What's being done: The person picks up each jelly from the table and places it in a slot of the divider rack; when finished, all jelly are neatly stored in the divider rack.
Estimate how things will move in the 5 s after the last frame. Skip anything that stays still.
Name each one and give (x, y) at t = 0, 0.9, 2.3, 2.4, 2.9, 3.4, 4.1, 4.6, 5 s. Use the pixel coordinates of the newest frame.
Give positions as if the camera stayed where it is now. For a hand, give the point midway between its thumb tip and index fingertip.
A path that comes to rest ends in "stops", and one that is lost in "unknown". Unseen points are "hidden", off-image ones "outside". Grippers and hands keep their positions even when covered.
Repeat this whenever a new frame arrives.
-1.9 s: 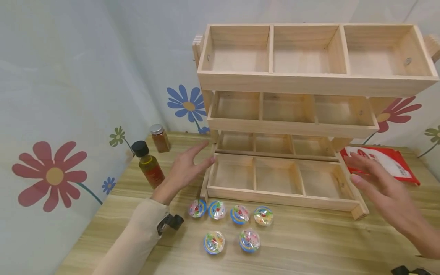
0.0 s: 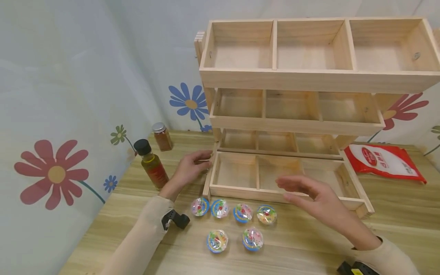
yellow jelly cup: (267, 215) (267, 215) (267, 215) (266, 215) (265, 212) (257, 192) (242, 169) (235, 163) (231, 162)
right hand: (276, 187) (264, 198) (260, 213) (260, 213) (258, 211) (251, 192) (237, 169) (230, 163) (225, 162)

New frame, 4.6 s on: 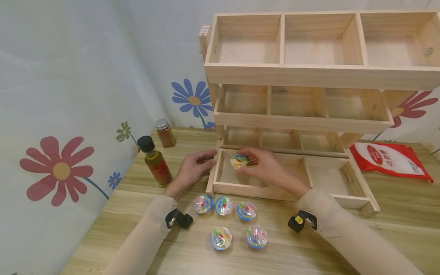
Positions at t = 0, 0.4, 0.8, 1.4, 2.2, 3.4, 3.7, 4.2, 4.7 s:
yellow jelly cup: (239, 161) (234, 160) (233, 158) (230, 160) stops
right hand: (233, 161) (229, 160) (227, 158) (225, 160) (224, 160) (237, 158) (238, 163) (241, 177) (242, 190)

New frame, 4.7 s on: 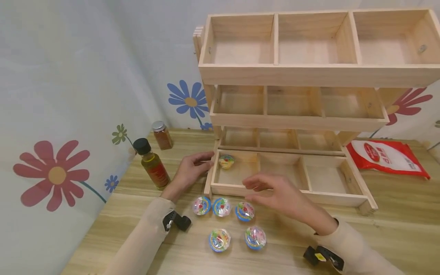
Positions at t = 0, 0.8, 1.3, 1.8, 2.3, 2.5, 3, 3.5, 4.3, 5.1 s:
pink jelly cup with blue lid: (245, 212) (245, 212) (245, 212) (244, 211) (245, 210) (244, 208) (242, 198) (233, 178) (227, 169) (228, 174)
right hand: (240, 190) (237, 203) (235, 210) (236, 212) (236, 209) (236, 207) (235, 197) (225, 180) (219, 169) (221, 173)

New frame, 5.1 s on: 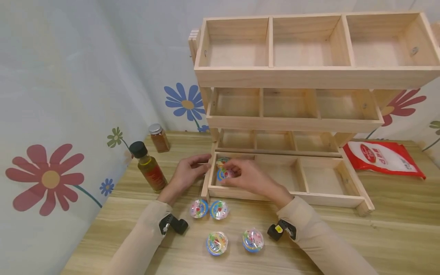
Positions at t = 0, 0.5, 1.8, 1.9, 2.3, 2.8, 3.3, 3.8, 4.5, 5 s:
right hand: (218, 175) (217, 176) (216, 177) (216, 177) (217, 176) (224, 174) (230, 186) (234, 209) (241, 226) (247, 235)

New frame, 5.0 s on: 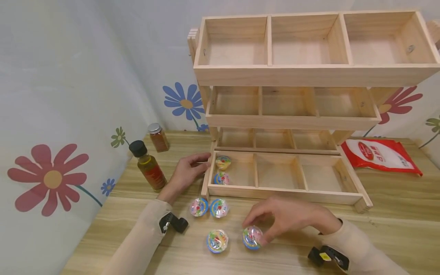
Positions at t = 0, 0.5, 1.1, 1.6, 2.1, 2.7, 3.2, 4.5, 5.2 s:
pink jelly cup with blue lid: (252, 238) (252, 237) (251, 238) (249, 234) (246, 211) (245, 182) (248, 165) (265, 160) (264, 163)
right hand: (247, 233) (247, 235) (243, 235) (242, 234) (240, 211) (239, 182) (243, 166) (260, 160) (259, 162)

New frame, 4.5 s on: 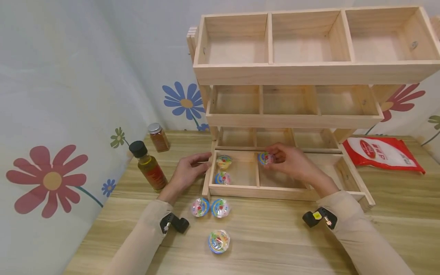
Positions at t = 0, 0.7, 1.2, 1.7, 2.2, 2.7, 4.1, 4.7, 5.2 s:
right hand: (261, 159) (260, 161) (260, 163) (260, 163) (260, 162) (262, 160) (220, 209) (212, 229) (211, 235)

